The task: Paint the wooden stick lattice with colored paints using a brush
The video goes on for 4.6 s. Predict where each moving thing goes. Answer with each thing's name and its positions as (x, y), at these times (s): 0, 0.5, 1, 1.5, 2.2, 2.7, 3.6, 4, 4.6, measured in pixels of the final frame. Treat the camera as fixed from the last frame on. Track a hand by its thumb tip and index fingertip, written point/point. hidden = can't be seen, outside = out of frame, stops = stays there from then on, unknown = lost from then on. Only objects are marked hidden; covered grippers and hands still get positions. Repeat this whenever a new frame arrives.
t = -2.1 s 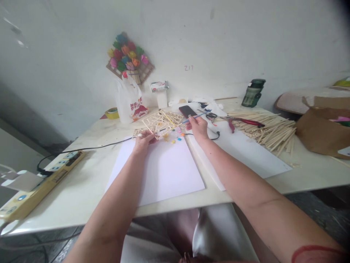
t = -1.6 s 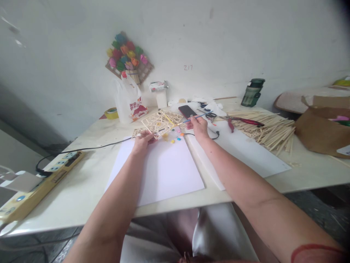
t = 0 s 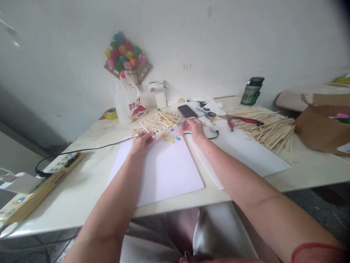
right hand: (186, 119)/(185, 121) (186, 118)/(186, 121) (187, 117)/(187, 120) (181, 125)/(181, 127) (185, 121)/(185, 123) (186, 121)/(186, 123) (182, 120)/(183, 123) (185, 118)/(186, 122) (181, 120)/(181, 124)

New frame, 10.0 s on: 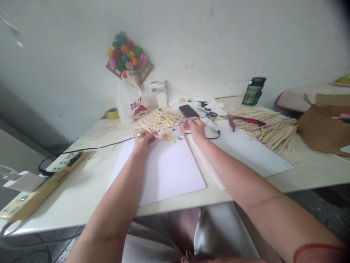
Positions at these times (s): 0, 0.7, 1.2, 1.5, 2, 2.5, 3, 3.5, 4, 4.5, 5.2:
right hand: (187, 118)/(187, 120) (184, 119)/(185, 122) (178, 122)/(179, 125) (180, 120)/(181, 124) (179, 121)/(180, 125) (179, 120)/(181, 125) (183, 120)/(184, 124) (182, 125)/(182, 129) (183, 124)/(183, 127) (181, 119)/(183, 124) (179, 120)/(181, 125)

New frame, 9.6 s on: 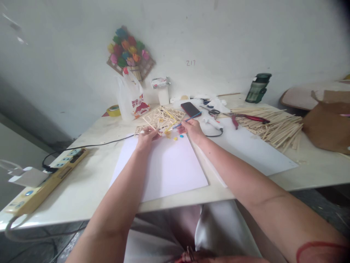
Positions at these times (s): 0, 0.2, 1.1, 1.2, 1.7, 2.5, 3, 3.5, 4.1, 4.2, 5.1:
blue paintbrush: (186, 121) (188, 120) (194, 118) (194, 118) (198, 115) (199, 113) (199, 114) (199, 114) (196, 117) (195, 118) (190, 121)
right hand: (179, 119)/(182, 123) (181, 118)/(184, 122) (190, 115)/(191, 118) (190, 116)/(191, 119) (196, 112)/(195, 115) (196, 108)/(195, 113) (196, 112)/(195, 114) (195, 113)/(194, 115) (192, 115)/(193, 118) (189, 119)/(190, 121) (185, 125)/(185, 126)

